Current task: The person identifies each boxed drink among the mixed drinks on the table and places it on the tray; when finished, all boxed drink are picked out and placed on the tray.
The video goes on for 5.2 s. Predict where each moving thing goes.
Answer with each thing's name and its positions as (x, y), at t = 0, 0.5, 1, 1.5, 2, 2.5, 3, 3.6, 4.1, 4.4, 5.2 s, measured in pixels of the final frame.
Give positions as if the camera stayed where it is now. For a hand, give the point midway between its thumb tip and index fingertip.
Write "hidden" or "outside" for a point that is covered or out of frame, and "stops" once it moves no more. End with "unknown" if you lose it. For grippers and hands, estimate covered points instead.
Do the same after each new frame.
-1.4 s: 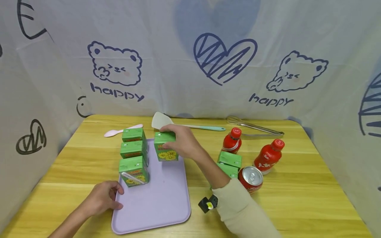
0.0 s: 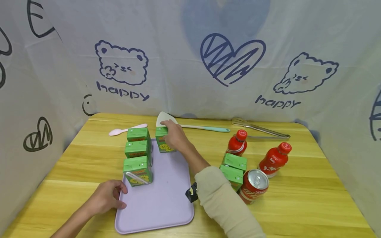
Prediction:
green juice box: (235, 163) (235, 163) (235, 163) (235, 163) (235, 163) (234, 162) (234, 162) (234, 161) (235, 159) (232, 157) (209, 150)
right hand: (163, 129) (169, 131) (194, 139) (225, 147) (237, 156) (235, 159) (235, 159) (234, 159) (235, 156) (231, 152) (210, 143)

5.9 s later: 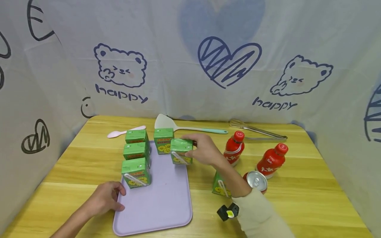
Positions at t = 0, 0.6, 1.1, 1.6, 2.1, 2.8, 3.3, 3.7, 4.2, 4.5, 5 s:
green juice box: (182, 151) (168, 154) (165, 154) stops
green juice box: (221, 186) (221, 186) (221, 186) (221, 186) (221, 186) (221, 186) (221, 186) (226, 180) (227, 180) (226, 176) (215, 170)
right hand: (182, 145) (169, 147) (165, 147) (165, 146) (177, 143) (211, 159) (222, 169) (222, 174) (223, 173) (221, 170) (212, 164)

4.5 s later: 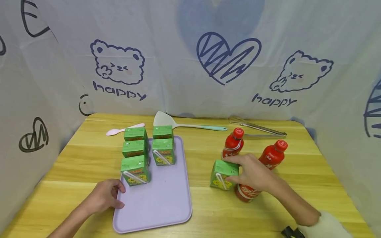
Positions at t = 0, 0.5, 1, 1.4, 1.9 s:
green juice box: (224, 175) (214, 169) (199, 169) (184, 165) (168, 167)
right hand: (221, 167) (211, 161) (197, 160) (182, 157) (166, 160)

